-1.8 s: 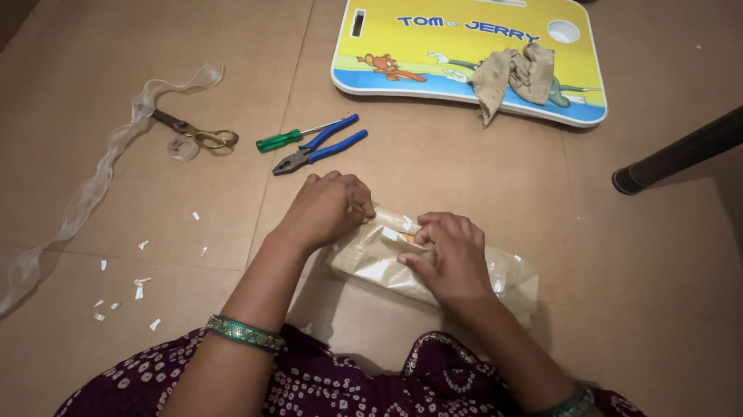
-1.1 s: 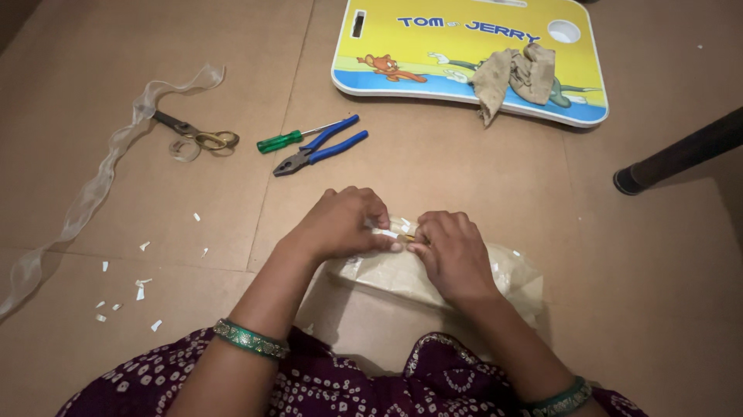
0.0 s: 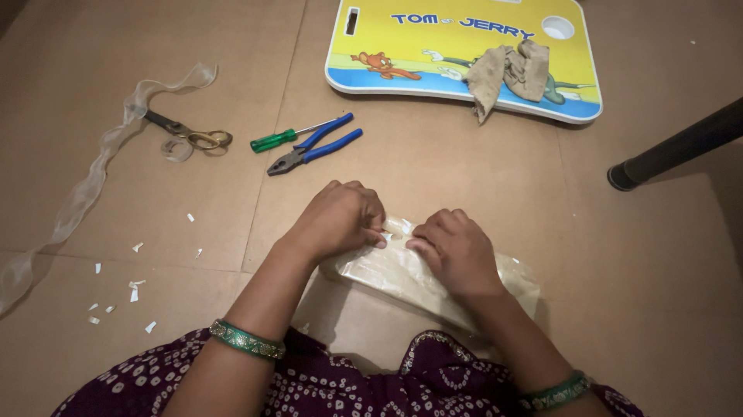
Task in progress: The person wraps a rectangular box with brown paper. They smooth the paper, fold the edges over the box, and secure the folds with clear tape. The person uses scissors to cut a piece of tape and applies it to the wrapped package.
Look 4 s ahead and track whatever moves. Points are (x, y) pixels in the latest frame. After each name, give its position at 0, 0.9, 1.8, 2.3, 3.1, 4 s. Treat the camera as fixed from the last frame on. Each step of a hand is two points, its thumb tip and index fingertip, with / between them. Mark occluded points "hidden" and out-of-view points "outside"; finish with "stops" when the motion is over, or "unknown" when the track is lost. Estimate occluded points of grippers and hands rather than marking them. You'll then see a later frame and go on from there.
left hand: (382, 245)/(375, 231) (399, 241)/(395, 224) (408, 229)/(399, 234) (401, 233)/(401, 231) (399, 235)/(401, 230) (226, 154)/(217, 145)
right hand: (407, 245)/(414, 234) (406, 258)/(420, 250) (419, 244)/(427, 243) (414, 245)/(423, 243) (426, 246)/(421, 239) (417, 252)/(415, 245)

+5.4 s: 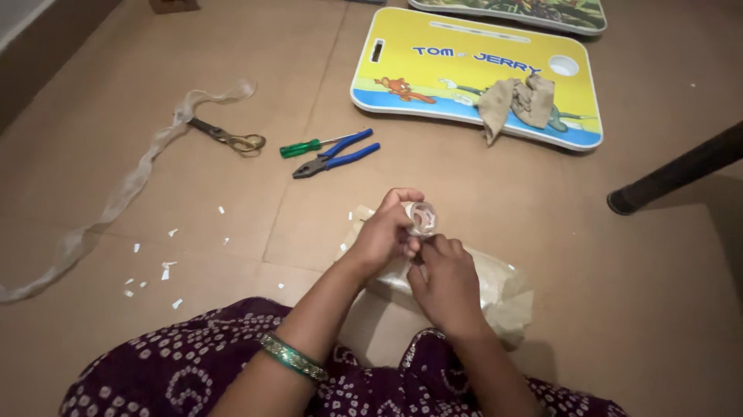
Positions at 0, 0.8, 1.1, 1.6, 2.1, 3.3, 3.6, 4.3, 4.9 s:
small white tape roll: (420, 219) (423, 208) (435, 214) stops
left hand: (410, 216)/(418, 200) (415, 223)/(426, 238) (425, 219)/(431, 234) (431, 255)/(447, 214) (434, 243)/(444, 219) (433, 240)/(419, 241) (435, 237)/(429, 236) (436, 236)/(422, 238) (434, 235)/(433, 227)
right hand: (412, 267)/(414, 251) (431, 239)/(438, 225) (446, 235)/(444, 235) (446, 231)/(435, 232) stops

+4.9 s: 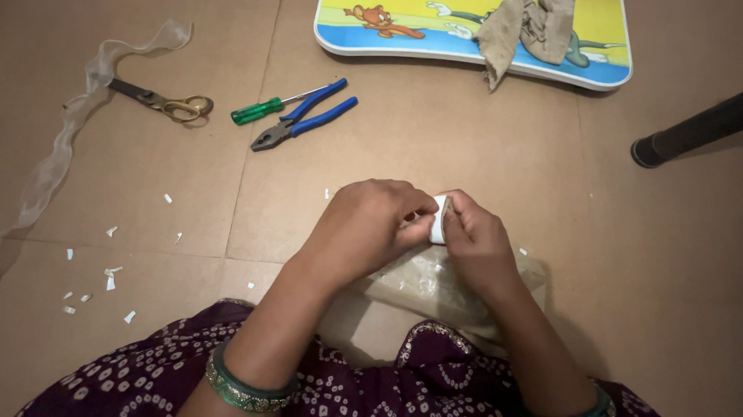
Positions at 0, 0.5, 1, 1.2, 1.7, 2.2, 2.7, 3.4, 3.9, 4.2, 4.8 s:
small white tape roll: (440, 219) (439, 220) (433, 221) (432, 220) (443, 216) (438, 215) (428, 224) (407, 192) (422, 179) (427, 182) (439, 171)
left hand: (431, 222)/(430, 210) (432, 219)/(419, 208) (425, 213)/(414, 201) (422, 213)/(412, 201) (441, 218)/(437, 197) (430, 203)/(426, 202) (415, 200)/(411, 198) (407, 190)/(396, 190) (419, 219)/(415, 197) (432, 221)/(422, 199) (435, 217)/(435, 194)
right hand: (444, 206)/(430, 206) (440, 208)/(431, 197) (439, 212)/(428, 205) (438, 212)/(429, 207) (448, 209)/(430, 206) (445, 207)/(428, 199) (431, 213)/(411, 200) (448, 206)/(443, 211) (459, 194)/(421, 212) (449, 204)/(430, 212) (454, 203)/(440, 215)

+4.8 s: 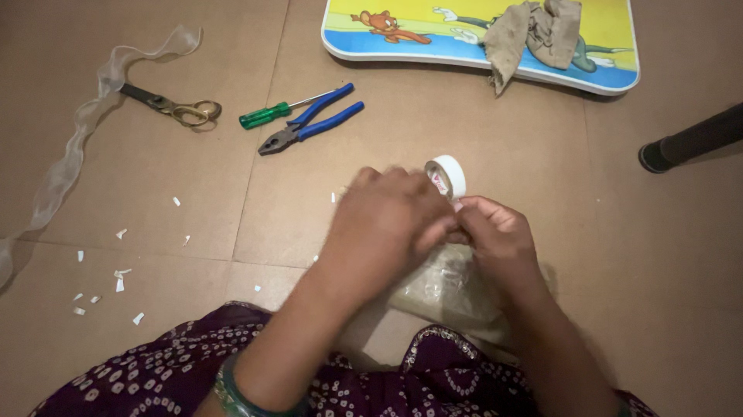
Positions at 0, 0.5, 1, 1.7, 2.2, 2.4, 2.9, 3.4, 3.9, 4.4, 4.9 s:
small white tape roll: (445, 178) (415, 206) (441, 183) (460, 155) (414, 180) (407, 183) (454, 152) (609, 132) (618, 111) (665, 119) (647, 130)
large brass-handled scissors: (171, 107) (171, 107) (171, 107) (171, 107) (195, 134) (226, 156) (306, 130) (538, 218) (542, 232) (527, 248) (540, 249)
left hand: (441, 225)/(441, 201) (407, 198)/(431, 183) (318, 157)/(313, 135) (270, 128)/(263, 116) (236, 140)/(215, 144) (239, 148)/(199, 149) (331, 151)/(311, 123) (485, 247)/(479, 203) (473, 273)/(447, 274) (468, 333)/(406, 301) (475, 331)/(408, 309)
right hand: (459, 210)/(446, 222) (440, 237)/(427, 244) (472, 213)/(446, 215) (472, 202)/(453, 189) (434, 234)/(417, 216) (429, 238)/(412, 217) (445, 213)/(438, 184) (547, 178)/(564, 148) (564, 189)/(567, 152) (680, 173)/(642, 172) (665, 183)/(631, 181)

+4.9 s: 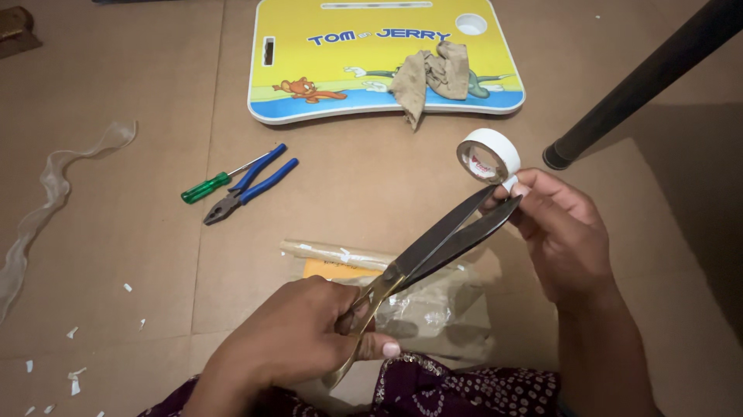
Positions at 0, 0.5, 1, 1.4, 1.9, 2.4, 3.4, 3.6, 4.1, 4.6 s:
small white tape roll: (488, 156) (470, 166) (463, 174) (462, 174) (459, 176) (329, 194) stops
large brass-handled scissors: (392, 277) (396, 266) (397, 261) (400, 259) (400, 263) (404, 255) (274, 191) (277, 193) (282, 194) (297, 200)
small white piece of tape: hidden hidden hidden hidden hidden (489, 179) (366, 230) (366, 233) (371, 234) (386, 235)
left hand: (396, 353)/(339, 346) (383, 328)/(352, 325) (366, 320)/(353, 316) (368, 317)/(358, 315) (373, 312)/(375, 320) (393, 308)/(389, 321) (353, 234)/(358, 241) (355, 239)/(357, 245) (360, 240)/(362, 249) (374, 246)/(376, 251)
right hand: (524, 191)/(501, 193) (496, 201)/(477, 203) (491, 197)/(471, 203) (490, 200)/(477, 213) (485, 199)/(471, 210) (494, 181)/(475, 188) (466, 211)/(353, 228) (449, 222)/(362, 230) (431, 221)/(395, 228) (405, 232)/(388, 242)

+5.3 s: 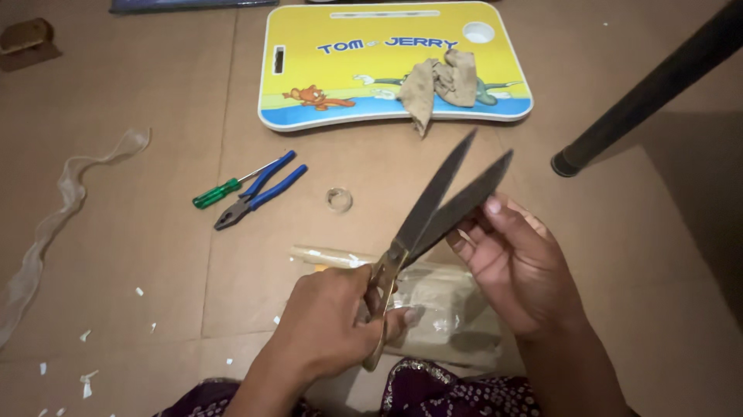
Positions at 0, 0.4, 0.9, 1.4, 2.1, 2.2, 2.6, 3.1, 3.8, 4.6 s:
large brass-handled scissors: (398, 255) (409, 260) (412, 262) (410, 264) (413, 266) stops
small white piece of tape: (450, 210) (485, 191) (484, 193) (487, 190) (488, 193) (491, 191) (488, 194) (485, 193) (487, 190) (492, 187)
left hand: (409, 316)/(377, 300) (389, 324)/(372, 312) (386, 325)/(372, 315) (379, 327)/(369, 319) (381, 329)/(373, 328) (383, 332)/(374, 327) (380, 328)/(373, 319) (382, 328)/(384, 316) (380, 328)/(396, 319) (392, 336)/(386, 331)
right hand: (496, 208)/(472, 200) (501, 198)/(478, 198) (497, 201)/(480, 200) (500, 199)/(482, 192) (503, 200)/(487, 193) (502, 197)/(486, 192) (496, 199)/(476, 198) (500, 201)/(484, 196) (501, 199)/(484, 197) (510, 193)/(494, 193)

